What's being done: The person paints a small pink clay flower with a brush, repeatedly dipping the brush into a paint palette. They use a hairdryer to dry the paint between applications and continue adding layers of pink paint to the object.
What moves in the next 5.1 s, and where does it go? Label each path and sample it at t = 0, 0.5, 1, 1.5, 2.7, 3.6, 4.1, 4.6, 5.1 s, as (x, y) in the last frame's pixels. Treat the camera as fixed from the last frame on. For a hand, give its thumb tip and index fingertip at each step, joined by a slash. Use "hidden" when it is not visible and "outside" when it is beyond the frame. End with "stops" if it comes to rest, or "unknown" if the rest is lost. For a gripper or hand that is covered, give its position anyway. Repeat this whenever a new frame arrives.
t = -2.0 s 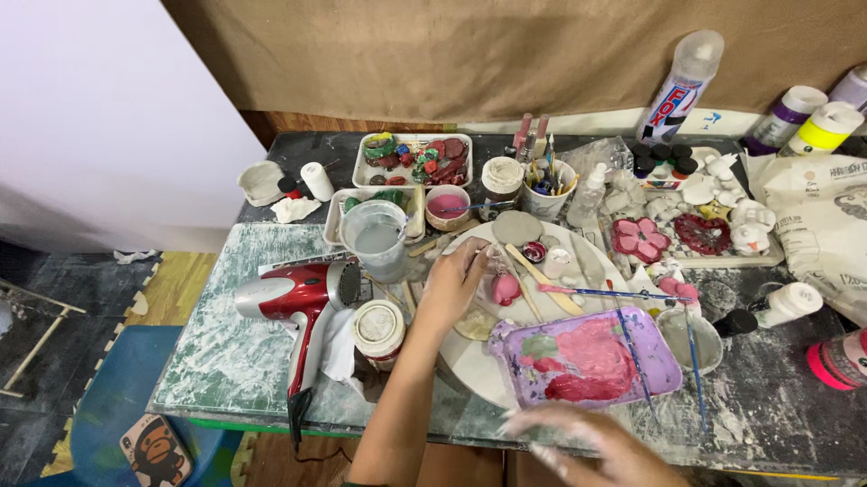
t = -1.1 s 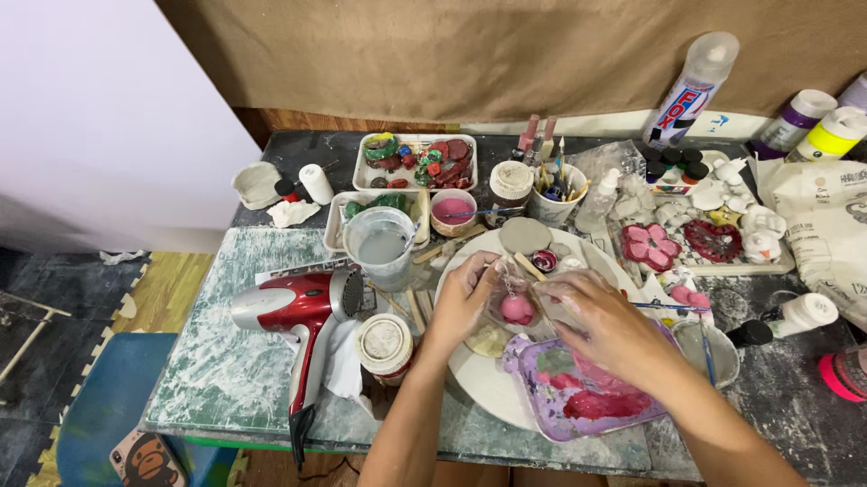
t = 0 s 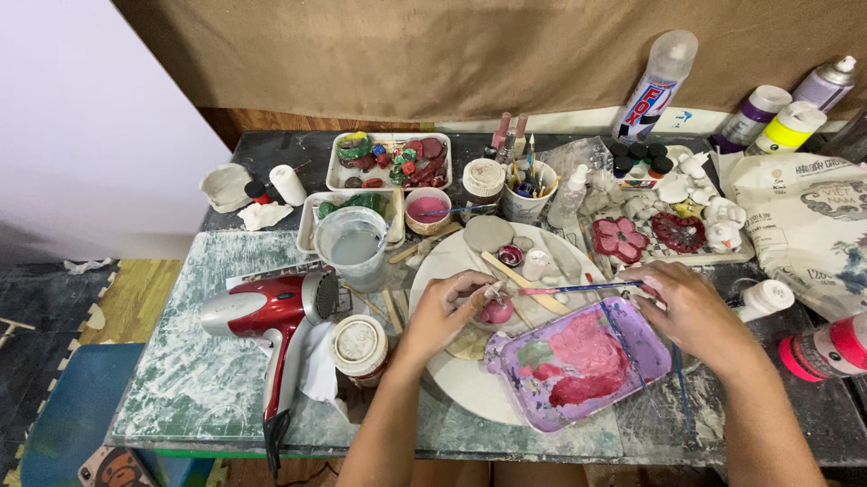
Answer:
blue paintbrush with pink-stained tip: (589, 287) (681, 314) (662, 369) (670, 374) (585, 365) (597, 356) (593, 352) (593, 356) (591, 346)
left hand: (486, 294)/(494, 284) (482, 299)/(495, 284) (498, 316)/(509, 301) (492, 307)/(496, 294) (494, 311)/(497, 297) (490, 303)/(495, 286) stops
right hand: (635, 304)/(626, 277) (715, 318)/(716, 317) (681, 378)/(674, 367) (685, 379)/(690, 370) (612, 378)/(628, 380) (635, 360)/(643, 375) (628, 355)/(635, 377) (624, 356)/(632, 376) (622, 346)/(627, 370)

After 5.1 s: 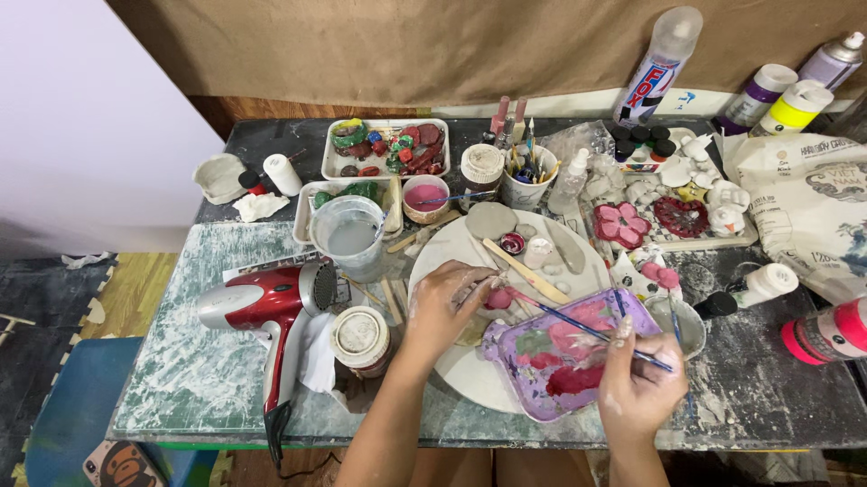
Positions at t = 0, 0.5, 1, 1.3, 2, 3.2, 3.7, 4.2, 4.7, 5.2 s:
blue paintbrush with pink-stained tip: (591, 331) (599, 340) (586, 336) (582, 343) (589, 342) (579, 334) (588, 329) (573, 336) (589, 346) (586, 325)
left hand: (487, 289)/(492, 272) (488, 287)/(492, 274) (488, 285)/(490, 272) (487, 285)/(491, 272) (486, 285)/(490, 271) (482, 277)/(482, 264) stops
right hand: (623, 332)/(627, 356) (634, 332)/(639, 359) (611, 341)/(622, 354) (606, 346)/(617, 360) (611, 353)/(629, 349) (607, 348)/(610, 335) (616, 344)/(613, 331) (602, 356)/(602, 349) (621, 362)/(622, 357) (612, 334)/(611, 331)

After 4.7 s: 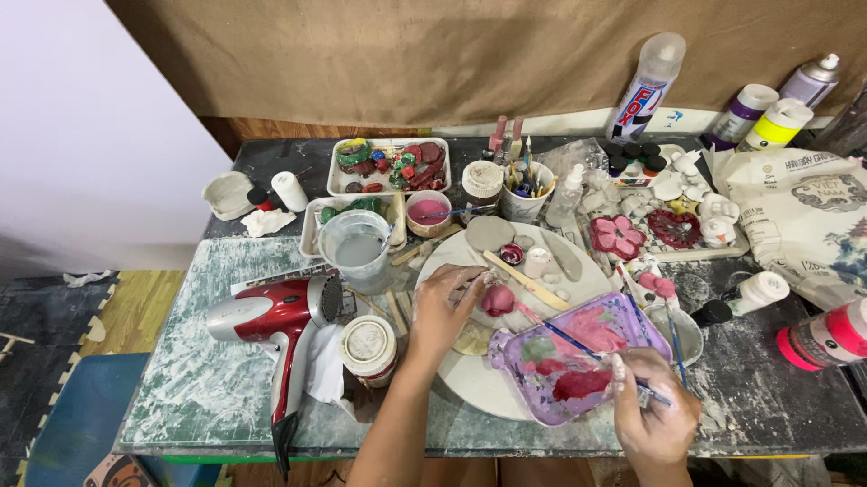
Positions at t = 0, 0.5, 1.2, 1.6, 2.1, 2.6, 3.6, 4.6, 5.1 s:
blue paintbrush with pink-stained tip: (588, 352) (585, 331) (593, 316) (601, 312) (602, 307) (562, 345) (577, 292) (595, 286) (580, 293)
right hand: (619, 367)/(620, 362) (610, 340)/(609, 336) (623, 319)/(616, 319) (633, 318)/(624, 309) (636, 317)/(627, 304) (591, 376)/(586, 357) (609, 291)/(601, 290) (638, 286)/(624, 284) (619, 296)/(607, 291)

